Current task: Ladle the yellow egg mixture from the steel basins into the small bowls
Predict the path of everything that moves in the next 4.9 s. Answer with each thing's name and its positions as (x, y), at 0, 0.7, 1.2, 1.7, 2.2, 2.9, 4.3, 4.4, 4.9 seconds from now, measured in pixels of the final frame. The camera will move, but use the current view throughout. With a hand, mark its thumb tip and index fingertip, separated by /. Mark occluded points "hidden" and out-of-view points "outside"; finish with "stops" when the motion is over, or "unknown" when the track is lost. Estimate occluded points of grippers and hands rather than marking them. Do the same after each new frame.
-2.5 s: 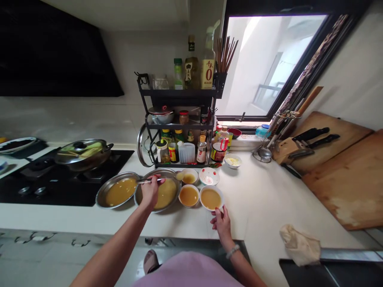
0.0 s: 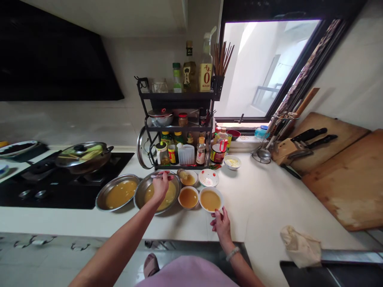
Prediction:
steel ladle: (169, 175) (149, 187) (143, 195) (141, 194) (158, 177) (169, 174) (150, 181) (155, 178) (170, 176)
left hand: (166, 171)/(170, 172) (145, 185)/(148, 185) (141, 194)/(144, 194) (135, 191)/(138, 191) (153, 173)/(155, 173) (168, 174)/(172, 174) (144, 178)/(146, 178) (150, 173)/(153, 174) (172, 175)/(174, 176)

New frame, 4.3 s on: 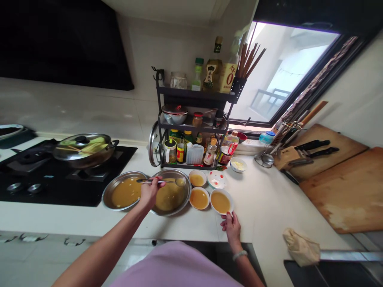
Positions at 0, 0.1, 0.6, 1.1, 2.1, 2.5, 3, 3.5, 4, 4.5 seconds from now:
steel ladle: (163, 181) (168, 178) (185, 178) (157, 183) (155, 187) (165, 179) (186, 175) (160, 182) (163, 189) (157, 185)
left hand: (157, 177)/(159, 178) (163, 173)/(165, 174) (187, 176)/(189, 177) (156, 182)/(158, 182) (151, 183)/(154, 184) (160, 175)/(163, 175) (186, 174)/(187, 176) (157, 178)/(159, 179) (160, 186)/(162, 187) (152, 182)/(156, 182)

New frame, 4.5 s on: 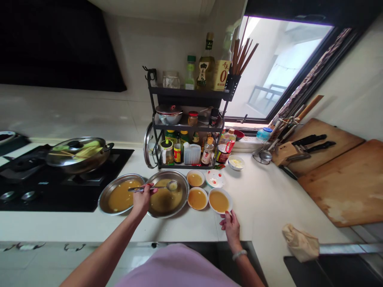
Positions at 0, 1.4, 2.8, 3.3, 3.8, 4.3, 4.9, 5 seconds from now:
steel ladle: (154, 187) (153, 192) (153, 192) (174, 177) (167, 177) (160, 193) (157, 188) (159, 185)
left hand: (149, 184)/(153, 185) (152, 191)/(154, 191) (147, 189)/(149, 190) (173, 173)/(176, 174) (164, 176)/(167, 176) (159, 192)/(162, 192) (151, 185)/(153, 185) (152, 183)/(154, 183)

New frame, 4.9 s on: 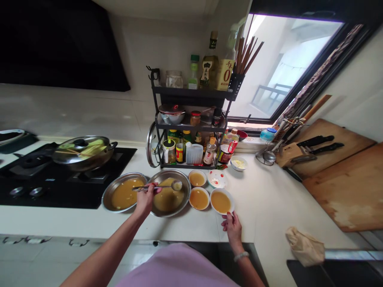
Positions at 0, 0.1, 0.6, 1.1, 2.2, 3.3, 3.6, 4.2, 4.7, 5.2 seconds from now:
steel ladle: (159, 187) (160, 185) (179, 174) (182, 173) (158, 189) (178, 174) (162, 192) (156, 198) (160, 191) (177, 178)
left hand: (153, 184)/(155, 184) (154, 182)/(157, 182) (178, 171)/(181, 173) (180, 174)/(182, 174) (153, 186)/(156, 186) (174, 175)/(178, 174) (160, 189)/(163, 190) (153, 195)/(155, 195) (155, 188)/(156, 188) (172, 173)/(174, 174)

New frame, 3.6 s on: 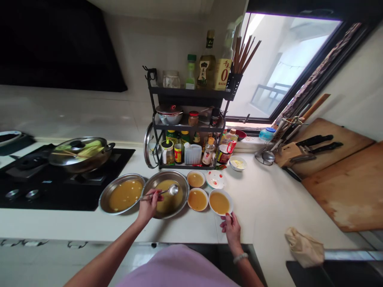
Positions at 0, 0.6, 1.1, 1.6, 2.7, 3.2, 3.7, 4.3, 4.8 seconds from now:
steel ladle: (160, 194) (153, 200) (158, 192) (175, 179) (159, 197) (172, 204) (175, 204) (181, 201) (185, 205)
left hand: (158, 191)/(161, 191) (150, 196)/(153, 197) (152, 189)/(154, 189) (169, 174)/(172, 175) (161, 199)/(166, 199) (176, 206)/(178, 210) (174, 213)/(176, 214) (153, 208)/(152, 204) (153, 210)/(150, 201)
right hand: (227, 213)/(226, 215) (226, 213)/(225, 213) (227, 213)/(225, 214) (227, 213)/(226, 213) (233, 213)/(234, 210) (183, 223)/(186, 202) (178, 218)/(170, 207) (185, 209)/(181, 203) (191, 211)/(187, 206)

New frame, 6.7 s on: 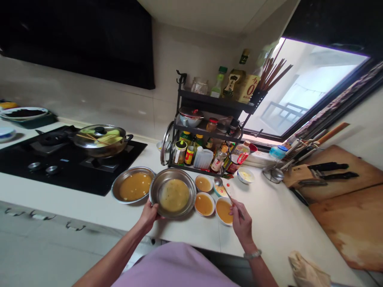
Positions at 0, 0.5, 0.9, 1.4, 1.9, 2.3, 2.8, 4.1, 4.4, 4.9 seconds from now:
steel ladle: (227, 193) (199, 203) (205, 201) (226, 196) (236, 198) (203, 202) (203, 206) (235, 196) (206, 202) (203, 205)
right hand: (233, 206)/(230, 200) (209, 207)/(206, 205) (217, 203)/(214, 202) (238, 201)/(237, 199) (242, 207)/(240, 202) (213, 213)/(209, 207) (214, 207)/(211, 206) (240, 208)/(237, 203) (215, 212)/(210, 207) (215, 207)/(212, 205)

